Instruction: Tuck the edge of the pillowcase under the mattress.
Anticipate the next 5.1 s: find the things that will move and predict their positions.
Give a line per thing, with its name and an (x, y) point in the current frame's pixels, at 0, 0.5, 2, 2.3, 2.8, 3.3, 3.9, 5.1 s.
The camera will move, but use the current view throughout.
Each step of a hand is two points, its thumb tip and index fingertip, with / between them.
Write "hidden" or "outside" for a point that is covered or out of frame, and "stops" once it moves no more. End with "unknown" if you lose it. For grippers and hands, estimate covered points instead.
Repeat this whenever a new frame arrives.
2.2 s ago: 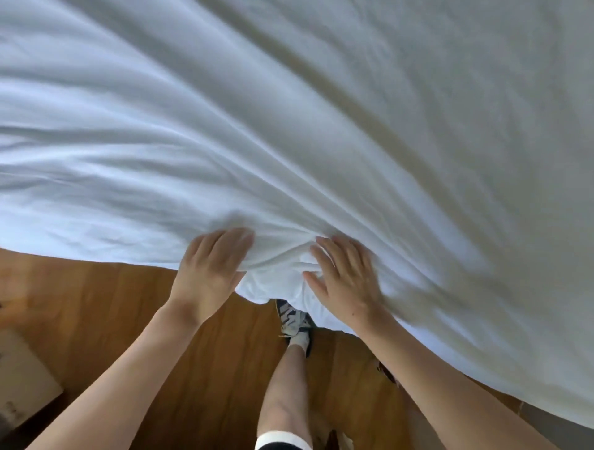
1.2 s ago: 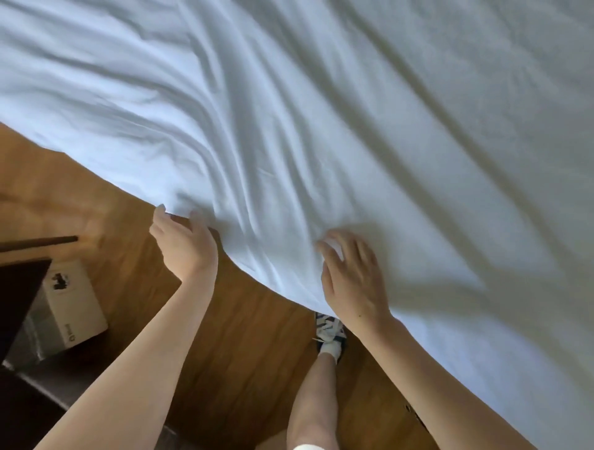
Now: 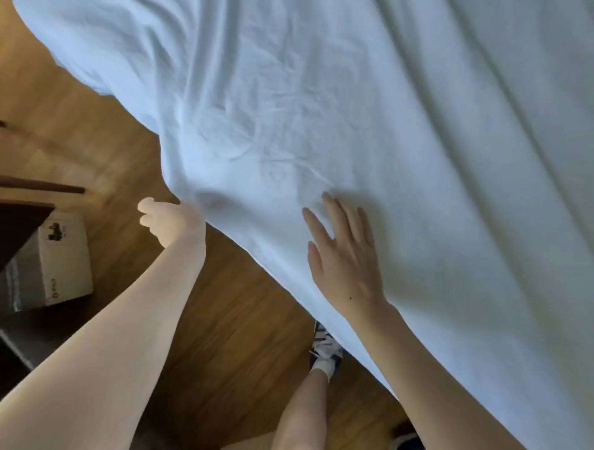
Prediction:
white duvet with cover: (381, 158) (540, 201) outside outside outside outside outside outside
left hand: (180, 203)/(155, 198) (462, 239)/(449, 206) outside outside outside outside outside outside
right hand: (321, 239)/(314, 209) (494, 267)/(512, 241) outside outside outside outside outside outside

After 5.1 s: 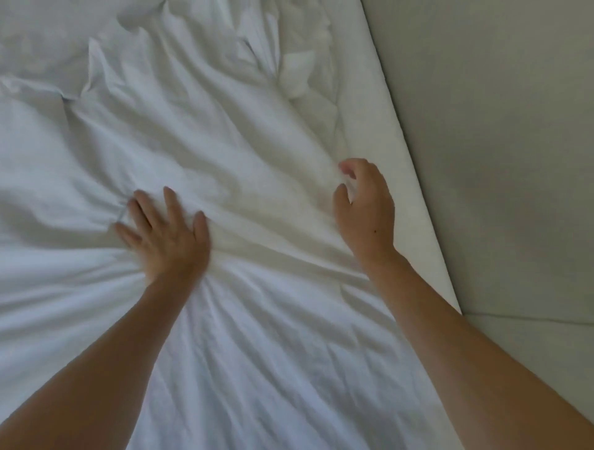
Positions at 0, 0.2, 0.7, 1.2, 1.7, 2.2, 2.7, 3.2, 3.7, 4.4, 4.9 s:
white duvet with cover: (204, 204) (209, 178) (196, 123) (207, 133) (232, 230) (270, 398) outside outside (134, 339) (203, 44) (179, 37)
left hand: (197, 217)/(164, 194) (190, 196)/(162, 170) (182, 167)/(160, 146) (184, 169)/(166, 139) (191, 171)/(165, 144) (259, 423)/(233, 371) outside outside outside/(175, 411) (198, 82)/(170, 63) (195, 83)/(169, 67)
right hand: (345, 189)/(341, 166) (292, 99)/(293, 87) (335, 23)/(345, 26) (243, 129)/(250, 92) (275, 230)/(292, 198) (400, 426)/(431, 392) outside outside (222, 394)/(252, 337) (211, 77)/(224, 49) outside

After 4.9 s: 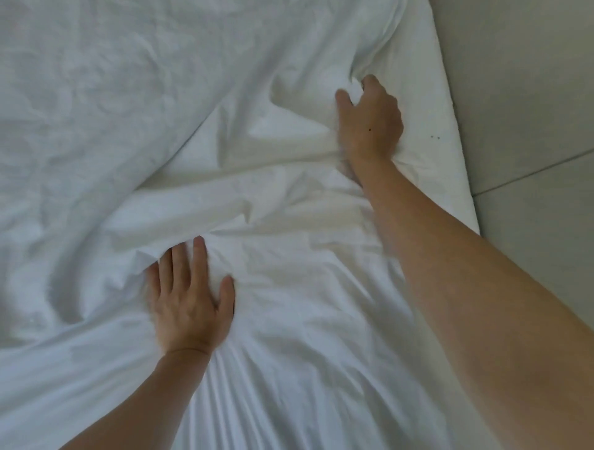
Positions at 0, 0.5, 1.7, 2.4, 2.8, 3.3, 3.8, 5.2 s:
white duvet with cover: (204, 204) (222, 193) (209, 213) (244, 388) outside outside outside outside
left hand: (221, 271)/(188, 240) (223, 270)/(191, 244) (226, 274)/(201, 260) (234, 298)/(204, 256) outside outside outside outside
right hand: (344, 88)/(360, 84) (421, 80)/(445, 44) (401, 27)/outside outside/(359, 423) outside outside outside outside

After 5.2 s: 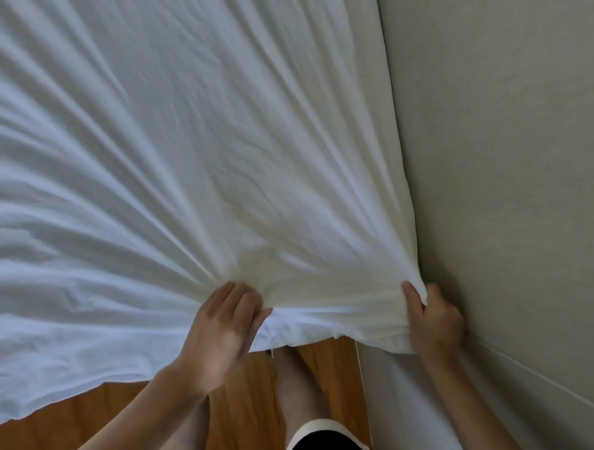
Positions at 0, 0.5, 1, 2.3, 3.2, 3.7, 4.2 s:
white duvet with cover: (204, 176) (171, 195) (149, 222) outside outside stops
left hand: (268, 302)/(259, 311) (211, 340)/(208, 325) (204, 388)/(204, 399) outside unknown
right hand: (414, 279)/(423, 305) (262, 353)/(265, 330) (269, 365)/(265, 377) (153, 421)/(121, 441) unknown

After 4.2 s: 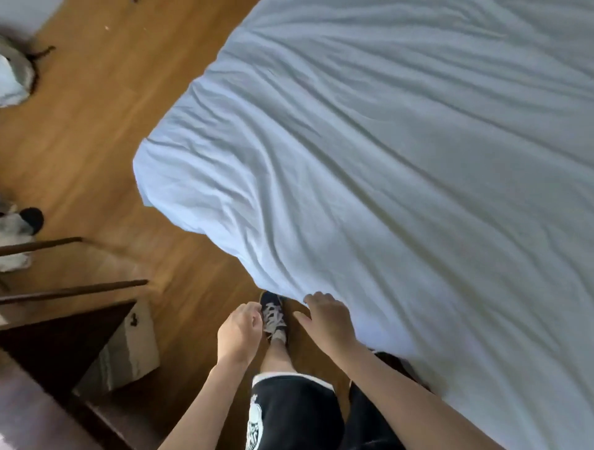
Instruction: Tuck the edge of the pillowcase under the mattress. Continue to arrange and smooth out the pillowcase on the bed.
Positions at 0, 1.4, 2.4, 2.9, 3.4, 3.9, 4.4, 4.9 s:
white duvet with cover: (399, 167) (424, 159) outside outside outside outside outside (574, 350)
left hand: (257, 311)/(259, 303) (212, 250)/(217, 245) outside outside outside outside outside outside
right hand: (297, 322)/(309, 315) (260, 272)/(272, 265) outside outside outside outside outside outside

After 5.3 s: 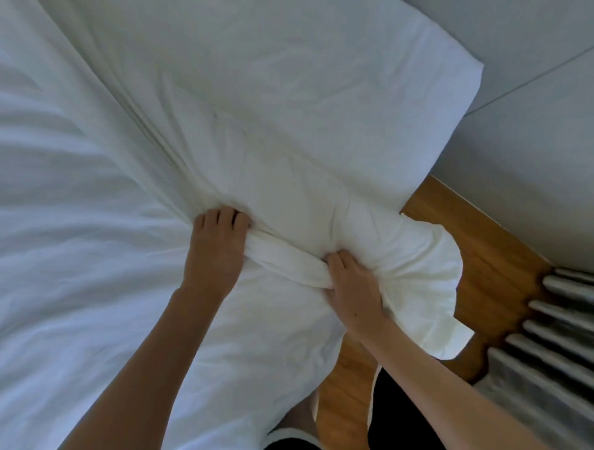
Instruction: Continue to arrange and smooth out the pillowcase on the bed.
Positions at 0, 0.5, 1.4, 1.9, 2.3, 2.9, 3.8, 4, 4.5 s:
white duvet with cover: (176, 241) (194, 265) (95, 219) (132, 211) (101, 224) (80, 216) (132, 230) (157, 232) (151, 299)
left hand: (224, 245)/(234, 228) (184, 220)/(210, 202) (108, 178)/(127, 170) (9, 37)/outside outside outside (112, 95)/(139, 60) (112, 93)/(120, 85) outside
right hand: (329, 290)/(327, 267) (303, 294)/(326, 273) (131, 119)/(139, 110) outside outside (28, 61)/(30, 27) (198, 155)/(229, 105) (263, 181)/(290, 130) (276, 267)/(272, 263)

